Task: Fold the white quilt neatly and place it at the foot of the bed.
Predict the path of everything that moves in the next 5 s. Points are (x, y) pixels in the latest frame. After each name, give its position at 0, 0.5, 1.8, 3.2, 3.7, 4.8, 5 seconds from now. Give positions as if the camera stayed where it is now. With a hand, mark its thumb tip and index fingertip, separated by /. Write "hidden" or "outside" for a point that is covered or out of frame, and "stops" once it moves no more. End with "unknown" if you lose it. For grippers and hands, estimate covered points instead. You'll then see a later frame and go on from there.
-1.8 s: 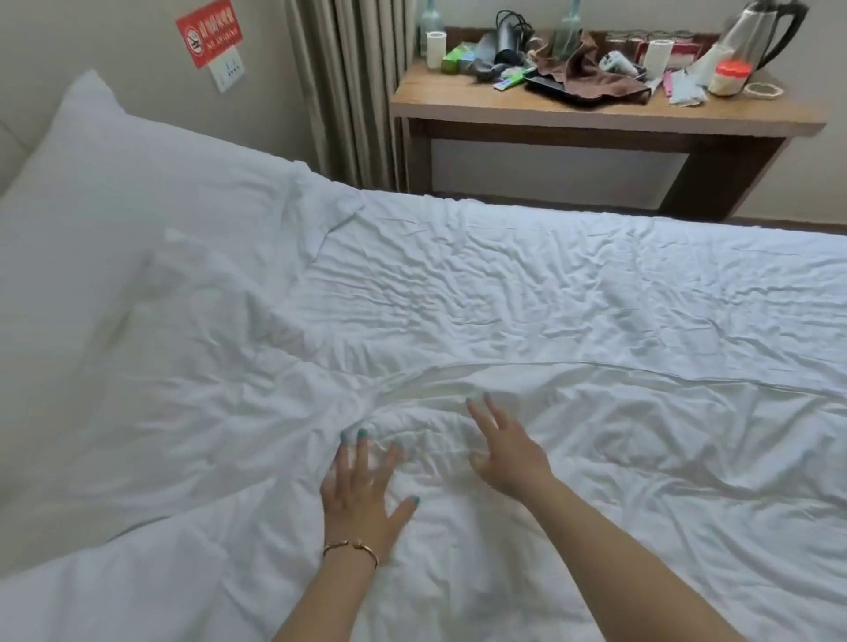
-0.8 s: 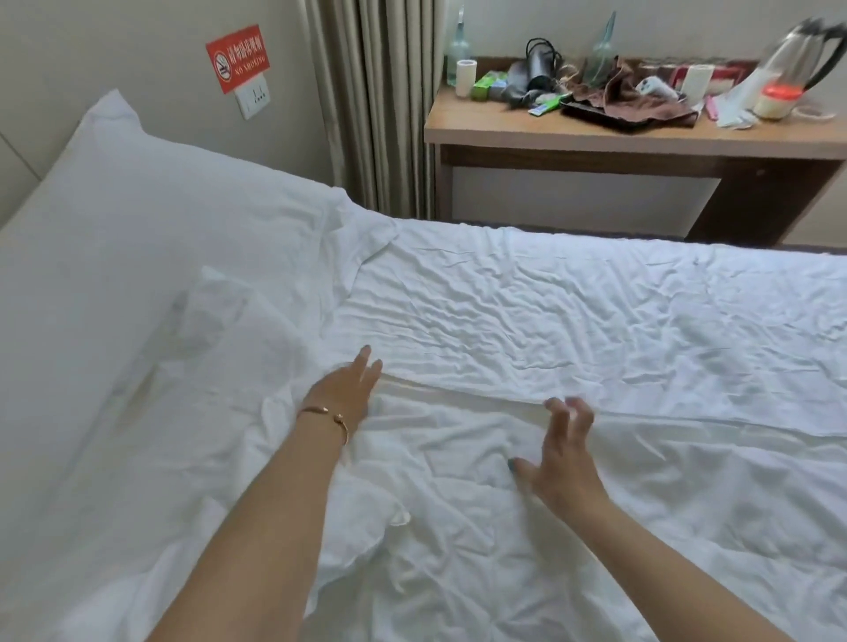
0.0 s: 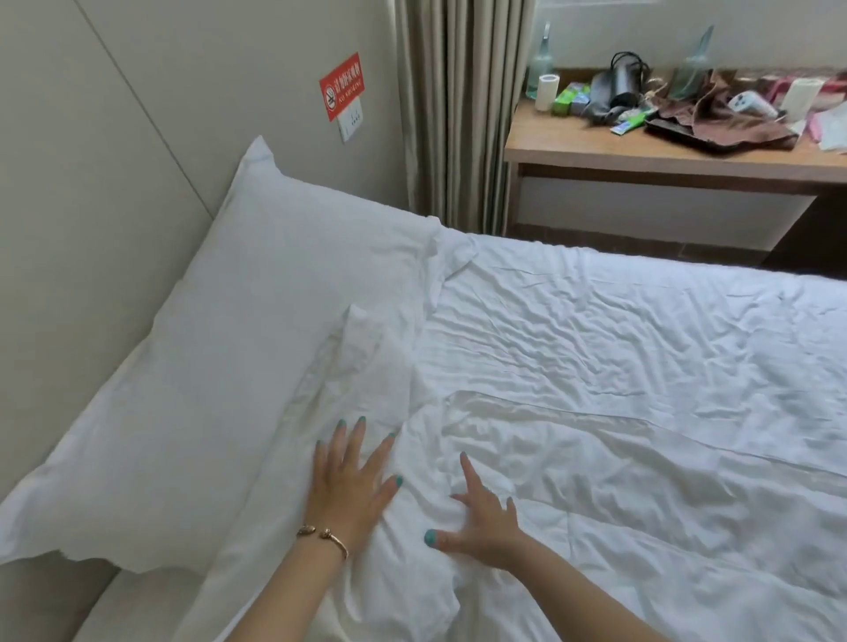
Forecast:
white quilt: (596, 556) (581, 519) (550, 573) (272, 449) (396, 589) (383, 542) (342, 500)
left hand: (396, 474)/(385, 446) (391, 475)/(362, 400) (367, 460)/(338, 401) (180, 406)/(161, 352) (268, 461)/(287, 394) (251, 450)/(280, 429) (257, 407)/(272, 388)
right hand: (422, 534)/(461, 455) (418, 536)/(464, 455) (406, 476)/(443, 423) (161, 342)/(195, 285) (358, 466)/(365, 427) (301, 473)/(333, 359) (305, 357)/(293, 351)

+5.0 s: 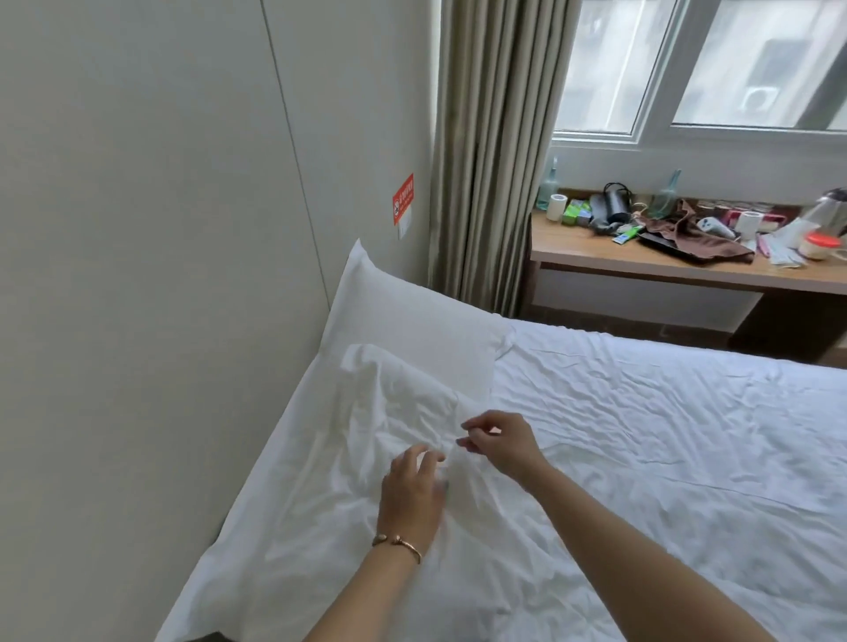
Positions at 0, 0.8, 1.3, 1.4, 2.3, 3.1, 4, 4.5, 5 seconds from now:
white quilt: (543, 556) (533, 555) (496, 498) (500, 504) (455, 546) (417, 586) (453, 562) (503, 552) (491, 508)
left hand: (446, 480)/(450, 463) (455, 496)/(444, 432) (401, 422)/(387, 376) (372, 423)/(381, 381) (365, 495)/(333, 435) outside (375, 520)/(359, 472) (395, 437)/(360, 406) (372, 384)/(339, 339)
right hand: (478, 437)/(466, 433) (438, 425)/(457, 399) (434, 438)/(454, 384) (455, 436)/(468, 414) (373, 424)/(350, 409) (310, 501)/(298, 490) (372, 455)/(354, 415) (422, 436)/(439, 378) (397, 382)/(412, 353)

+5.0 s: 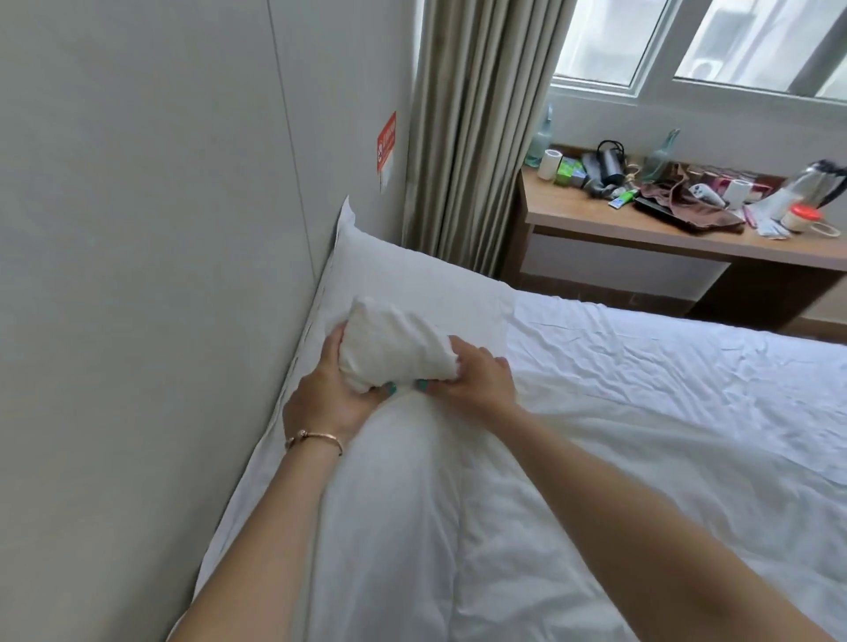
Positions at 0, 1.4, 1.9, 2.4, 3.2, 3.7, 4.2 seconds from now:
white quilt: (543, 529) (698, 622) stops
left hand: (391, 383)/(342, 323) (725, 519)/(701, 485) (696, 519)/(677, 487) (691, 521)/(671, 488) outside outside outside
right hand: (421, 378)/(435, 338) (767, 531)/(757, 499) (732, 530)/(728, 500) (733, 530)/(731, 498) outside outside outside

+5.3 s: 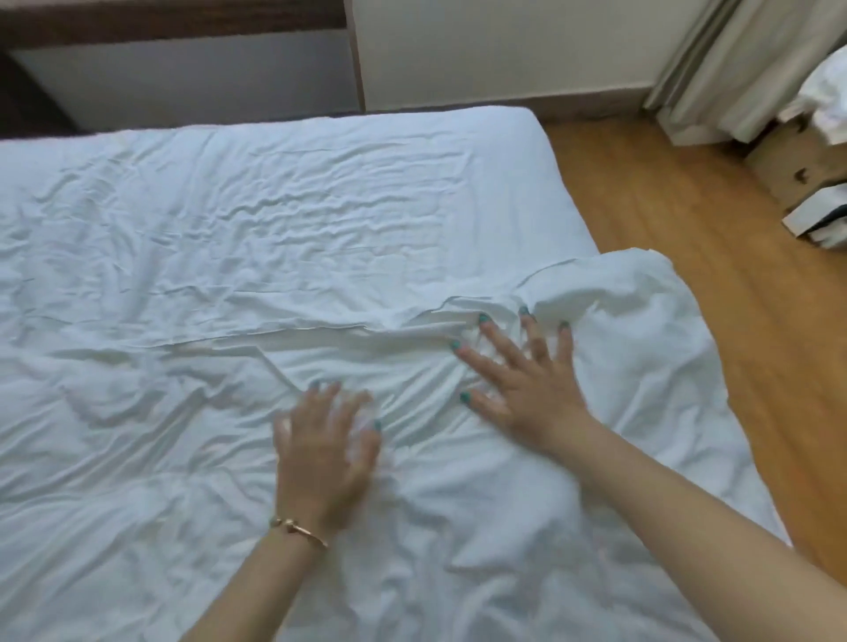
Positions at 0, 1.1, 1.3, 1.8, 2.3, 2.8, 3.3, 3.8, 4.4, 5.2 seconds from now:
white quilt: (357, 490) (357, 490) (380, 501) (370, 513) (294, 535) (95, 563) (124, 538) (142, 527) (176, 533) (149, 557)
left hand: (377, 431)/(365, 397) outside/(630, 548) (671, 626)/(642, 522) (593, 606)/(596, 525) outside/(367, 570) outside outside outside outside outside
right hand: (468, 398)/(458, 351) (697, 550)/(754, 482) (689, 542)/(748, 481) (723, 560)/(782, 494) outside/(712, 456) outside outside outside outside outside

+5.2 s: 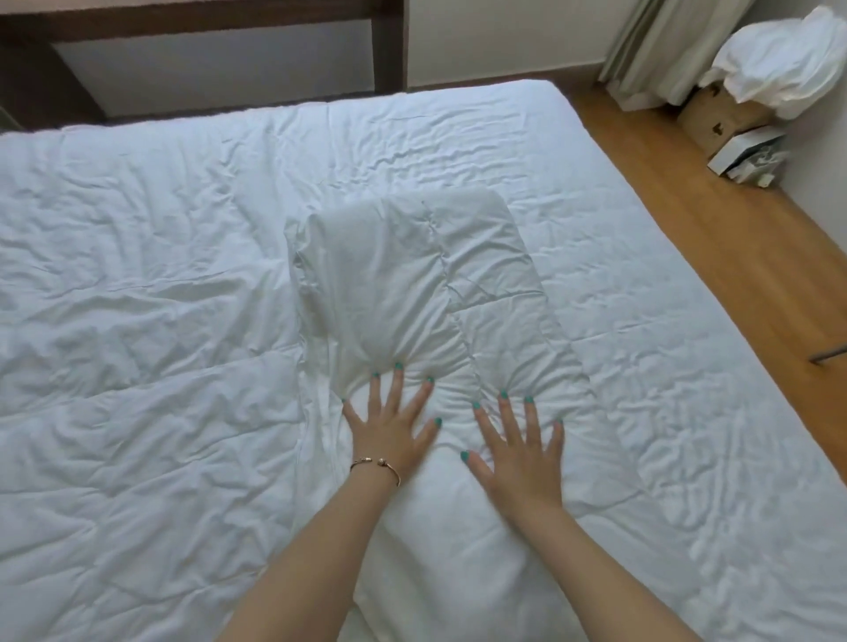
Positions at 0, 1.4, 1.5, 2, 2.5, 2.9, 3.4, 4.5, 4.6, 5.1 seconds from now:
white quilt: (331, 450) (331, 450) (317, 420) (312, 427) (287, 463) (153, 489) (153, 489) outside outside (48, 493)
left hand: (437, 416)/(426, 377) (358, 472)/(324, 401) (354, 437)/(318, 375) (309, 416)/(308, 359) (282, 398)/(288, 355) (154, 575)/(169, 515) outside outside outside outside
right hand: (465, 459)/(478, 423) (292, 607)/(370, 520) (303, 581)/(373, 502) (314, 593)/(313, 510) (317, 482)/(344, 418) (242, 489)/(256, 439) outside outside outside outside

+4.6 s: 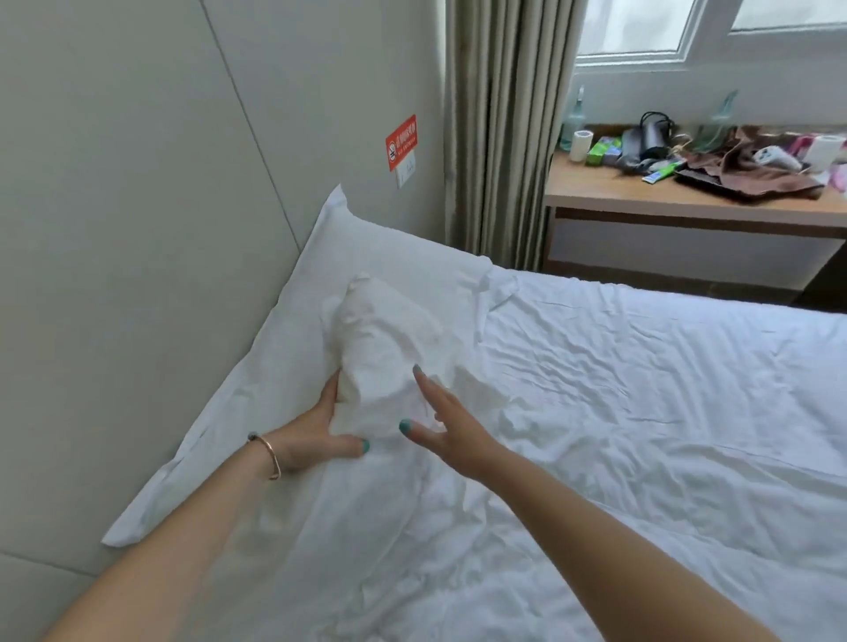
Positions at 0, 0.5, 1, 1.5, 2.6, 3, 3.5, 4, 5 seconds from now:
white quilt: (503, 529) outside outside outside outside outside outside outside outside
left hand: (373, 444)/(350, 363) (805, 552)/(772, 462) outside/(783, 579) outside/(842, 562) outside outside outside outside outside/(650, 609)
right hand: (397, 423)/(415, 364) (822, 624)/(805, 512) outside outside outside outside outside outside outside/(751, 484)

